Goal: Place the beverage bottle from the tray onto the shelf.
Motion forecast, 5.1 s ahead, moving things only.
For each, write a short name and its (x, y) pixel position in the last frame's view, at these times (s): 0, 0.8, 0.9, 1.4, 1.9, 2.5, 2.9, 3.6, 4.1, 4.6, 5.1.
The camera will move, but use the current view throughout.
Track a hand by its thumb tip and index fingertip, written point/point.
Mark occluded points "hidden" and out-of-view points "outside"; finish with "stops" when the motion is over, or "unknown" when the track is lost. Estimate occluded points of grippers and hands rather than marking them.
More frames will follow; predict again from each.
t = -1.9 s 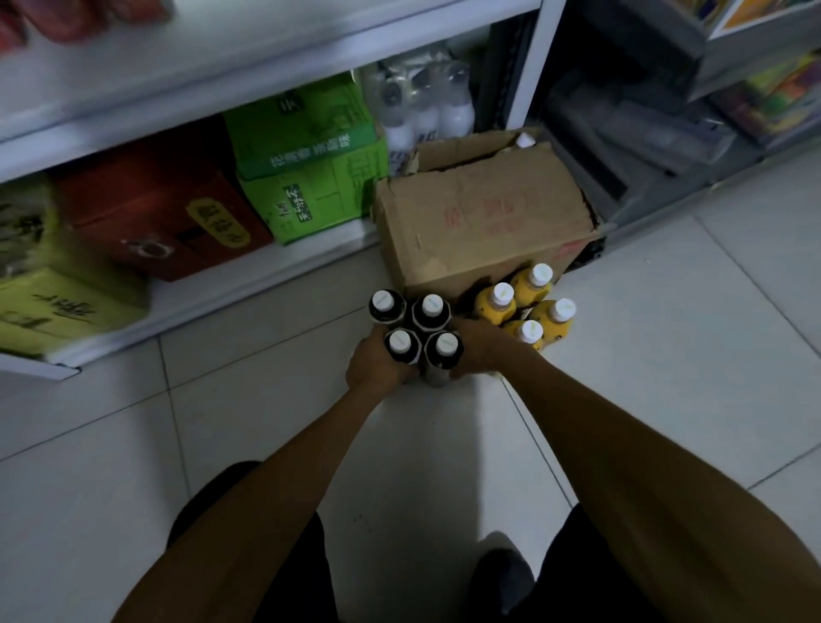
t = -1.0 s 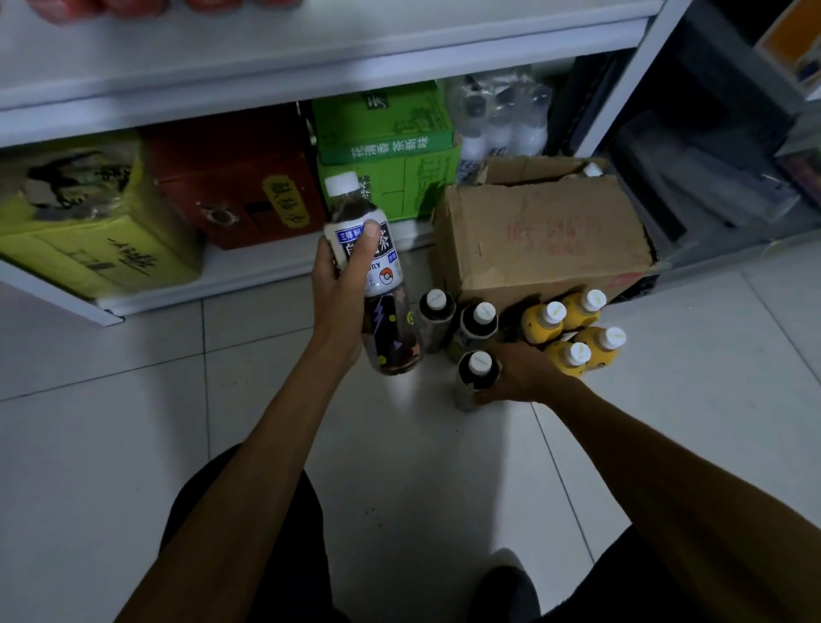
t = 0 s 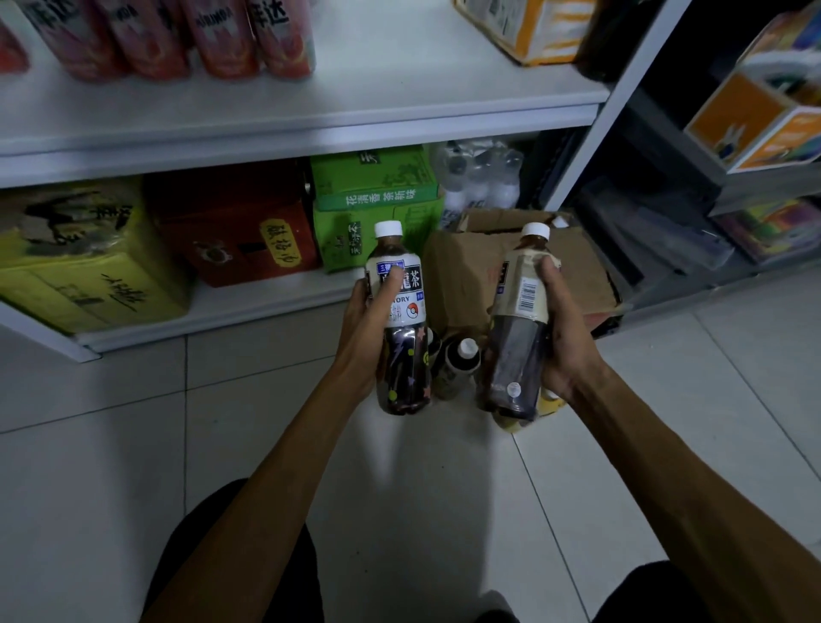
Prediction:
dark oolong tea bottle with star pattern: (399, 321) (409, 327) (409, 328) (399, 365) (491, 319) hidden hidden hidden hidden hidden hidden
dark oolong tea bottle with yellow cartoon: (520, 328) (493, 326) (490, 324) (496, 348) (729, 308) hidden hidden hidden hidden hidden hidden
left hand: (399, 275)/(401, 272) (430, 287)/(420, 287) (444, 325)/(420, 295) (431, 365)/(401, 330) (625, 335)/(490, 277) unknown
right hand: (538, 263)/(497, 283) (473, 284)/(475, 282) (460, 294)/(471, 286) (460, 347)/(496, 313) (624, 303)/(708, 231) unknown

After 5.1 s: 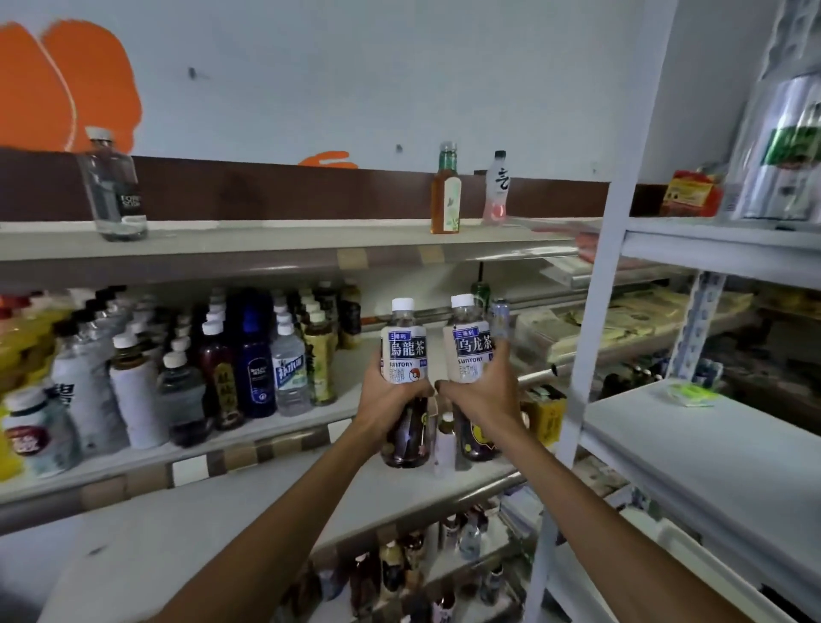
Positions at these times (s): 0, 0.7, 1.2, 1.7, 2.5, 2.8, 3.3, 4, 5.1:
dark oolong tea bottle with star pattern: (405, 384) (380, 354) (379, 344) (362, 329) (362, 332) (347, 324) (336, 321) (333, 295) (333, 295)
dark oolong tea bottle with yellow cartoon: (472, 379) (422, 341) (411, 325) (405, 318) (401, 331) (399, 331) (399, 332) (385, 327) (338, 332)
left hand: (429, 395)/(409, 359) (399, 353)/(369, 336) (396, 346)/(373, 333) (378, 332)/(358, 327) (368, 363)/(364, 364) (366, 351)/(355, 352) (350, 347)/(337, 345) (383, 374)/(364, 369) (388, 397)/(368, 376)
right hand: (439, 387)/(479, 345) (402, 352)/(421, 321) (394, 334)/(409, 312) (390, 326)/(406, 306) (385, 343)/(404, 322) (388, 351)/(403, 330) (387, 351)/(402, 330) (377, 349)/(389, 331) (335, 337)/(347, 330)

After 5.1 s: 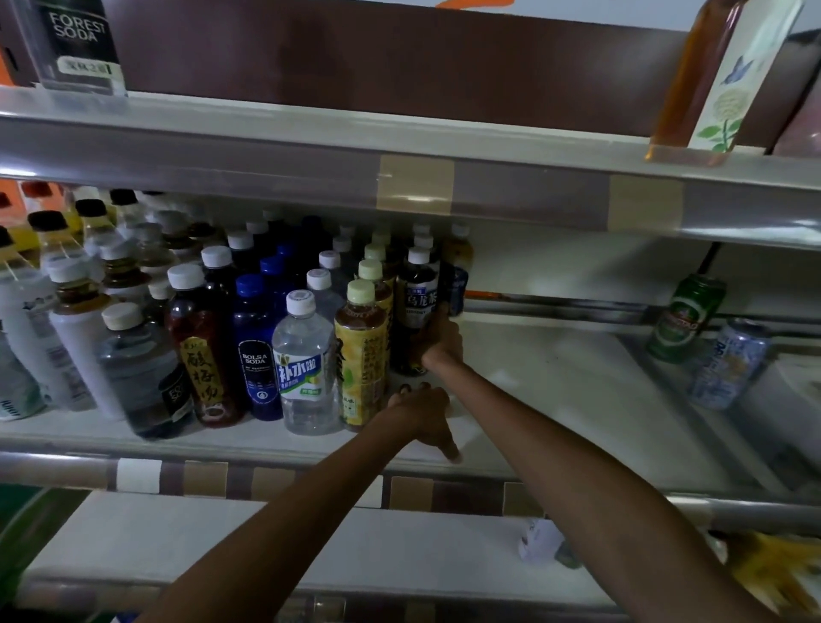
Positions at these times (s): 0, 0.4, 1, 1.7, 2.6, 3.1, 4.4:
left hand: (460, 453)/(442, 397) (460, 456)/(445, 407) (464, 419)/(446, 399) outside unknown
right hand: (407, 321)/(431, 311) (416, 352)/(443, 311) (477, 402)/(499, 372) outside unknown

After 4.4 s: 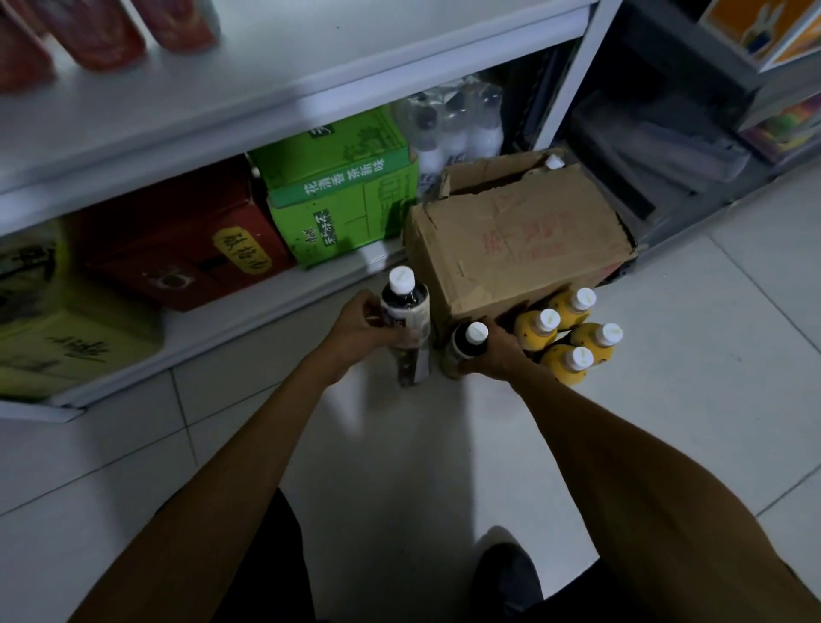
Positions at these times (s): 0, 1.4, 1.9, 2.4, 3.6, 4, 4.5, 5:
dark oolong tea bottle with star pattern: (407, 324) (407, 292) (412, 295) (394, 242) hidden hidden hidden hidden
dark oolong tea bottle with yellow cartoon: (466, 347) (525, 303) (507, 297) (681, 297) hidden hidden hidden hidden
left hand: (418, 340)/(390, 317) (432, 280)/(418, 262) (452, 294)/(415, 265) (496, 258)/(394, 228) unknown
right hand: (456, 366)/(477, 323) (523, 237)/(488, 279) (481, 299)/(475, 282) (567, 332)/(558, 282) unknown

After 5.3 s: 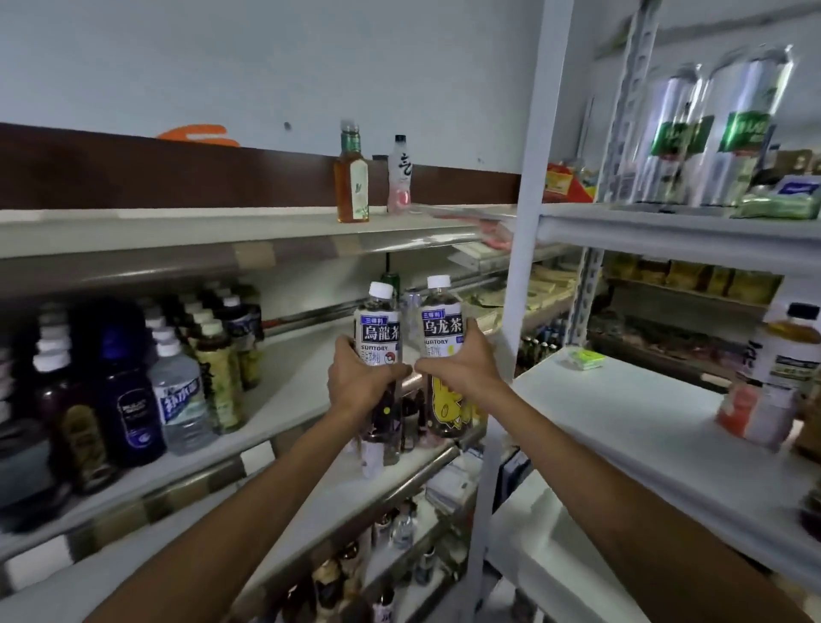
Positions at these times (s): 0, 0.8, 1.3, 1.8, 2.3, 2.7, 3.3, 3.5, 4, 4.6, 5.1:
dark oolong tea bottle with star pattern: (378, 360) (291, 351) (290, 346) (291, 348) (294, 348) (266, 339) (248, 323) stops
dark oolong tea bottle with yellow cartoon: (445, 357) (333, 339) (331, 331) (341, 331) (329, 333) (329, 334) (288, 346) (265, 364) (260, 364) (267, 380) (267, 380)
left hand: (408, 369)/(370, 348) (313, 354)/(271, 348) (304, 356)/(268, 357) (303, 361)/(265, 362) (303, 387)/(295, 396) (275, 373)/(266, 383) (276, 407)/(271, 402) (262, 415)/(254, 407) (268, 405)/(262, 412) (293, 418)/(283, 418) (405, 524)/(393, 524)
right hand: (412, 366)/(445, 332) (310, 351)/(329, 324) (314, 340)/(329, 318) (324, 339)/(339, 318) (313, 340)/(327, 319) (312, 341)/(326, 320) (271, 360)/(283, 335) (248, 385)/(263, 360) (233, 387)/(254, 363) (329, 410)/(327, 404) (464, 538)/(469, 536)

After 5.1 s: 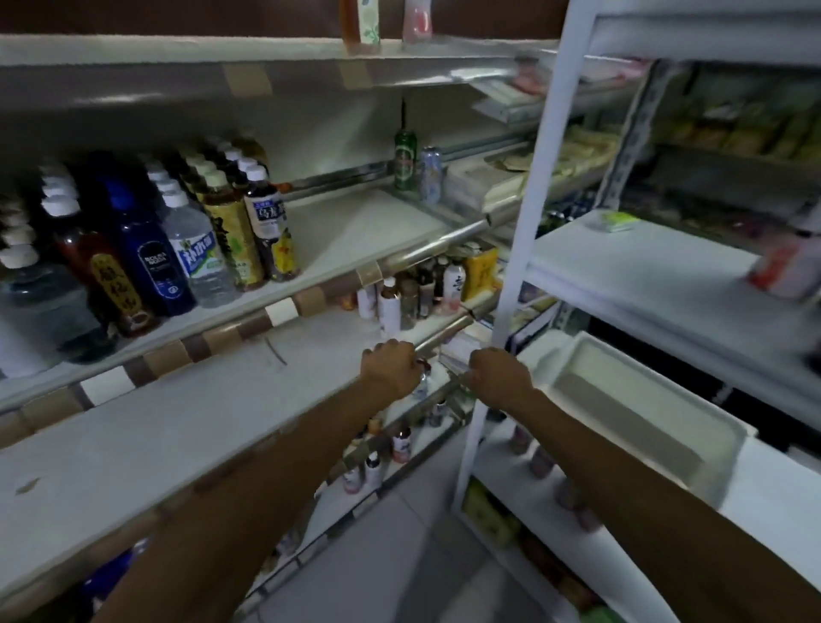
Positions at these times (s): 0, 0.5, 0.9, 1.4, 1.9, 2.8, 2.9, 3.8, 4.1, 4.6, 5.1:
left hand: (418, 362)/(407, 363) (534, 488)/(521, 498) outside outside outside outside outside outside outside outside outside
right hand: (471, 374)/(475, 374) (620, 535)/(631, 524) outside outside outside outside outside outside outside outside outside

